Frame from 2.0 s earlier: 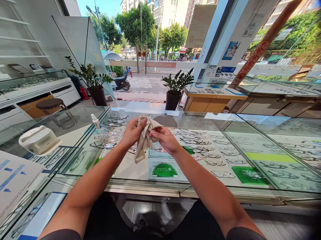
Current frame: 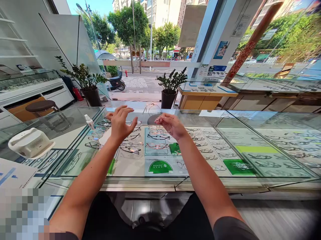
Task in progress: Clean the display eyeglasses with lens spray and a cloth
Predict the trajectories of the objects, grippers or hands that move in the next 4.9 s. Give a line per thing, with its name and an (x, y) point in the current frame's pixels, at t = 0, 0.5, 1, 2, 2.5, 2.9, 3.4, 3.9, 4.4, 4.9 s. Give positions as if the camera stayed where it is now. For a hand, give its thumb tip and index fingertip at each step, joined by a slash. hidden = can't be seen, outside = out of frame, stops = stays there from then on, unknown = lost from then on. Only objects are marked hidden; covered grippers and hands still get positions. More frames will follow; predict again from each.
thin round metal-frame eyeglasses: (151, 115) (153, 122) (157, 120) (149, 73) (155, 73) (156, 75) (157, 76) (157, 75) (159, 75) (161, 76)
left hand: (135, 118)/(133, 112) (151, 130)/(145, 114) (149, 127)/(138, 113) (143, 85)/(118, 60) (147, 86)/(129, 63) (149, 87)/(131, 65) (150, 87)/(132, 67) (149, 88)/(131, 64) (148, 86)/(135, 67) (148, 87)/(137, 71)
right hand: (161, 116)/(162, 122) (156, 124)/(158, 129) (173, 113)/(177, 114) (168, 88)/(177, 64) (174, 81)/(183, 61) (171, 85)/(179, 66) (172, 85)/(181, 65) (172, 86)/(181, 65) (173, 86)/(185, 65) (175, 89)/(187, 63)

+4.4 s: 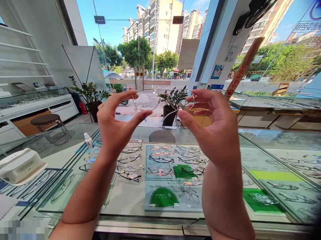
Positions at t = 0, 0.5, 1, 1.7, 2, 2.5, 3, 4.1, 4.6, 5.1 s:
left hand: (151, 112)/(138, 93) (150, 113)/(139, 96) (150, 112)/(140, 97) (152, 115)/(141, 97) (153, 117)/(139, 95) (151, 114)/(138, 88) (152, 112)/(134, 87) (154, 113)/(137, 87) (154, 112)/(139, 89) (153, 111)/(134, 88)
right hand: (178, 112)/(189, 92) (179, 116)/(191, 91) (179, 115)/(191, 94) (180, 116)/(192, 95) (180, 116)/(191, 93) (180, 112)/(191, 89) (176, 112)/(186, 92) (202, 96)/(189, 96) (200, 94)/(189, 98) (191, 95)/(183, 100)

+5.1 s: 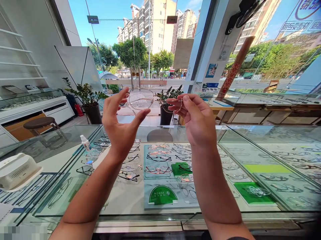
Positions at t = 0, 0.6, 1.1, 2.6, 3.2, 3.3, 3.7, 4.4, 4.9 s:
thin round metal-frame eyeglasses: (156, 101) (155, 100) (158, 109) (157, 111) (156, 117) (166, 126) (181, 138) (178, 138) (177, 139)
left hand: (148, 111)/(128, 89) (148, 114)/(130, 89) (149, 119)/(141, 93) (160, 119)/(163, 122) (152, 121)/(150, 124) (153, 132)/(153, 135) (157, 171)/(157, 174) (160, 180)/(160, 183) (159, 169)/(159, 168)
right hand: (183, 94)/(176, 99) (183, 93)/(177, 98) (171, 106)/(169, 105) (151, 116)/(155, 120) (169, 122)/(164, 128) (182, 119)/(176, 126) (188, 133)/(185, 136) (183, 136)/(182, 138) (181, 137)/(180, 139)

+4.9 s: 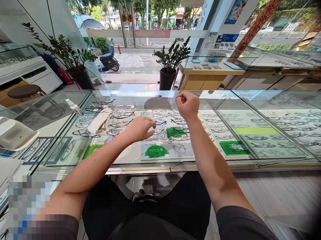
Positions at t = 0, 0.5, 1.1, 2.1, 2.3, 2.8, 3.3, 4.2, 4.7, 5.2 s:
thin round metal-frame eyeglasses: (174, 102) (173, 102) (160, 120) (151, 107) (150, 106) (151, 100) (152, 104) (147, 102) (150, 102) (158, 98)
left hand: (154, 131)/(153, 131) (154, 130)/(151, 134) (159, 126)/(156, 131) (150, 106)/(148, 110) (149, 105)/(148, 109) (147, 104)/(145, 107) (153, 108)/(150, 111) (146, 104)/(145, 105) (145, 105)/(146, 107) (68, 102)/(69, 94)
right hand: (178, 99)/(177, 102) (177, 100)/(176, 103) (152, 109)/(153, 111) (153, 107)/(154, 110) (151, 108)/(153, 111) (169, 95)/(170, 95) (154, 106)/(164, 94) (153, 110)/(153, 102) (147, 112)/(146, 108) (150, 108)/(149, 105)

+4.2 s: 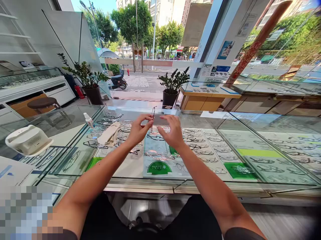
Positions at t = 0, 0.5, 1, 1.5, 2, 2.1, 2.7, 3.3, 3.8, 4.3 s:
thin round metal-frame eyeglasses: (154, 119) (157, 120) (163, 116) (165, 116) (164, 117) (164, 117) (165, 116) (160, 120) stops
small lens spray bottle: (89, 120) (89, 120) (89, 120) (89, 120) (89, 120) (89, 120) (87, 115) (135, 119) (135, 122) (136, 123)
left hand: (153, 121)/(152, 122) (153, 122)/(153, 124) (87, 115)/(90, 109) (78, 120)/(80, 113) (80, 119)/(81, 114) (80, 119)/(81, 114) (91, 114)/(92, 114) (127, 102)/(136, 114) (128, 106)/(137, 118) (130, 106)/(138, 120)
right hand: (159, 127)/(159, 119) (153, 128)/(153, 125) (157, 125)/(156, 122) (158, 124)/(157, 122) (157, 125)/(156, 123) (157, 125)/(156, 123) (158, 124)/(157, 122) (157, 124)/(155, 124) stops

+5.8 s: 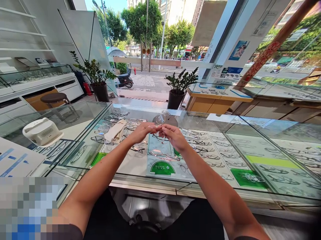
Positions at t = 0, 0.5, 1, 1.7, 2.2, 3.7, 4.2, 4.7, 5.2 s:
beige cleaning cloth: (115, 131) (115, 131) (115, 131) (115, 131) (115, 131) (115, 131) (117, 127) (133, 115) (160, 131)
thin round metal-frame eyeglasses: (160, 125) (164, 123) (164, 122) (170, 117) (170, 118) (172, 117) (172, 117) (170, 111) (173, 109)
small lens spray bottle: hidden hidden hidden (95, 106) (92, 110) (96, 117) stops
left hand: (156, 125)/(152, 134) (161, 131)/(158, 139) (160, 131)/(156, 138) (106, 105)/(101, 108) (99, 107)/(97, 110) (113, 115)/(116, 110) (118, 118)/(119, 119) (128, 96)/(129, 98) (157, 112)/(154, 114)
right hand: (162, 128)/(156, 131) (164, 124)/(158, 128) (164, 124)/(158, 127) (169, 121)/(165, 123) (170, 120)/(167, 121) (170, 120)/(166, 122) (171, 120)/(166, 121) (169, 114)/(163, 117) (170, 114)/(164, 114)

